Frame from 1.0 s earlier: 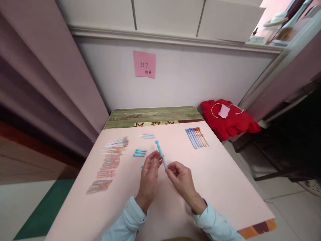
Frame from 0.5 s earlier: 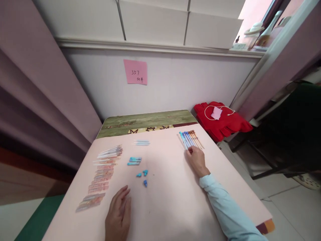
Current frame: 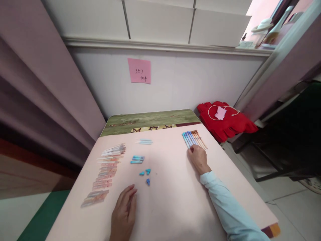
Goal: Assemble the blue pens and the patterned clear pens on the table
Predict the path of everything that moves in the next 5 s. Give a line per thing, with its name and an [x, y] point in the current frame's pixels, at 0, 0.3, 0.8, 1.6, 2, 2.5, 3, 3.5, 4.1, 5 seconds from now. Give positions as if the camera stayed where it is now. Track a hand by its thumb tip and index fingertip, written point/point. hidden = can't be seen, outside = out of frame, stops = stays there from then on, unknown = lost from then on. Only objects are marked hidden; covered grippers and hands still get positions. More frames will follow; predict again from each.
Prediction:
pale blue pen barrel with refill: [145, 143] [145, 143] [145, 143] [145, 143] [145, 143] [144, 146] [145, 165] [139, 168] [126, 165] [122, 166]
left hand: [135, 198]/[137, 191] [135, 198]/[137, 191] [135, 198]/[138, 192] [121, 171]/[126, 170] [122, 168]/[128, 167] [126, 167]/[131, 166] [142, 166]/[146, 167] [137, 166]/[141, 167] [125, 164]/[128, 160] [119, 165]/[122, 161]
right hand: [191, 150]/[191, 150] [191, 149]/[191, 150] [191, 147]/[191, 148] [171, 153]/[171, 155] [151, 145]/[149, 145] [150, 147]/[149, 147] [145, 171]/[147, 173] [161, 157]/[161, 160] [157, 167]/[155, 168] [142, 165]/[142, 165]

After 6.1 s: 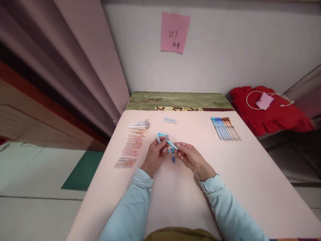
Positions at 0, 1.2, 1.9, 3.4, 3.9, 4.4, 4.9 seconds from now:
pale blue pen barrel with refill: [159, 139] [160, 139] [144, 140] [159, 140] [154, 141] [153, 141] [162, 141]
blue upper pen barrel: [172, 144] [174, 141] [147, 134] [169, 141] [160, 137] [161, 137] [173, 142]
left hand: [167, 140]/[168, 140] [165, 138]/[170, 138] [143, 132]/[145, 135] [165, 138]/[167, 139] [156, 134]/[158, 139] [156, 134]/[158, 138] [168, 140]/[171, 143]
right hand: [176, 145]/[173, 147] [181, 141]/[181, 141] [165, 137]/[164, 138] [184, 143]/[184, 143] [186, 152]/[184, 154] [184, 146]/[183, 148] [183, 145]/[182, 144]

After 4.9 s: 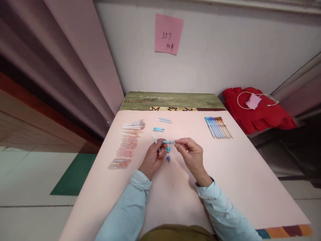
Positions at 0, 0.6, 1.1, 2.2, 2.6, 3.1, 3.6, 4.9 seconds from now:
pale blue pen barrel with refill: [156, 141] [157, 142] [157, 147] [176, 144] [175, 144] [172, 144] [170, 145] [171, 146]
blue upper pen barrel: [168, 142] [168, 143] [161, 139] [154, 137] [158, 139] [157, 139] [155, 139] [157, 139]
left hand: [162, 140]/[165, 142] [164, 142]/[167, 143] [157, 138]/[160, 138] [151, 136]/[153, 135] [154, 136]/[156, 136] [157, 137]/[156, 139] [157, 138]/[156, 138] [164, 142]/[161, 140]
right hand: [177, 144]/[176, 143] [176, 145]/[176, 143] [173, 148]/[172, 149] [183, 147]/[183, 149] [184, 147]/[182, 149] [181, 147]/[178, 148] [174, 149]/[173, 145] [173, 148]/[174, 151]

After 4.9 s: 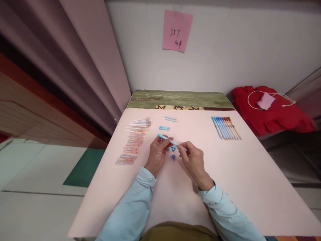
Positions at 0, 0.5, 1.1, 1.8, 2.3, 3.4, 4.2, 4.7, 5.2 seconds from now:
pale blue pen barrel with refill: [177, 145] [174, 143] [173, 144] [167, 151] [168, 155] [160, 150] [164, 151] [158, 149] [159, 150]
blue upper pen barrel: [164, 137] [163, 137] [163, 137] [166, 133] [173, 138] [161, 134] [164, 135] [154, 134] [156, 134]
left hand: [170, 141]/[167, 138] [170, 140]/[166, 137] [170, 140]/[167, 137] [166, 137]/[166, 138] [172, 142]/[174, 139] [161, 138]/[162, 129] [162, 135]/[169, 134] [155, 134]/[156, 127] [157, 134]/[158, 127]
right hand: [179, 146]/[179, 150] [179, 146]/[179, 152] [178, 146]/[178, 154] [180, 148]/[175, 147] [176, 151]/[173, 150] [177, 147]/[177, 145] [176, 155]/[174, 155] [175, 157]/[173, 156] [168, 149]/[168, 148]

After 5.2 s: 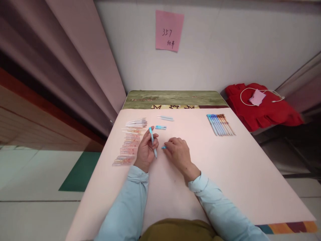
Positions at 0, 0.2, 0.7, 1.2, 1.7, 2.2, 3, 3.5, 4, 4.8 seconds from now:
pale blue pen barrel with refill: [155, 149] [156, 151] [166, 157] [166, 157] [165, 157] [166, 152] [161, 151] [162, 150] [191, 127] [209, 124]
blue upper pen barrel: [151, 134] [156, 134] [173, 143] [175, 144] [174, 145] [165, 137] [156, 141] [156, 140] [189, 117] [207, 118]
small turquoise pen topper: [164, 147] [169, 142] [181, 137] [178, 139] [176, 140] [164, 130] [153, 136] [153, 134] [188, 111] [205, 114]
left hand: [152, 134]/[153, 127] [157, 136]/[159, 129] [173, 145]/[177, 142] [173, 146]/[179, 143] [173, 148]/[178, 147] [165, 139]/[169, 135] [152, 133]/[153, 131] [152, 133]/[153, 130] [145, 131]/[156, 131] [153, 131]/[157, 132]
right hand: [165, 148]/[165, 147] [169, 144]/[169, 142] [181, 139]/[179, 134] [179, 141]/[177, 136] [178, 140]/[175, 139] [175, 144]/[176, 148] [166, 159]/[166, 159] [166, 158]/[166, 158] [194, 134]/[193, 135] [213, 130]/[211, 129]

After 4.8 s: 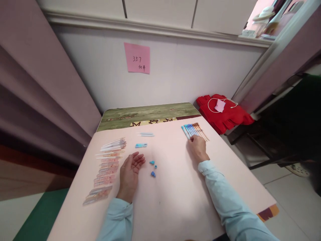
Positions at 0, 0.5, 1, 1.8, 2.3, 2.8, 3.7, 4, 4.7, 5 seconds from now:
small turquoise pen topper: [152, 163] [152, 163] [152, 163] [152, 163] [152, 163] [152, 163] [152, 163] [153, 164] [154, 163] [158, 158]
blue upper pen barrel: [141, 147] [141, 147] [141, 147] [140, 148] [140, 157] [147, 165] [138, 159] [141, 160] [146, 163] [152, 163]
left hand: [132, 154]/[137, 153] [129, 156]/[134, 155] [127, 160]/[129, 159] [129, 160]/[132, 159] [134, 157]/[136, 155] [144, 159]/[145, 158] [137, 157]/[137, 153] [141, 158]/[141, 154] [146, 160]/[147, 156] [154, 163]/[154, 160]
right hand: [192, 140]/[190, 140] [190, 139]/[191, 139] [153, 147]/[152, 149] [145, 148]/[144, 148] [144, 159]/[145, 160] [150, 168]/[152, 165] [163, 159]/[163, 159] [158, 170]/[156, 168] [158, 166]/[156, 164] [160, 160]/[158, 156]

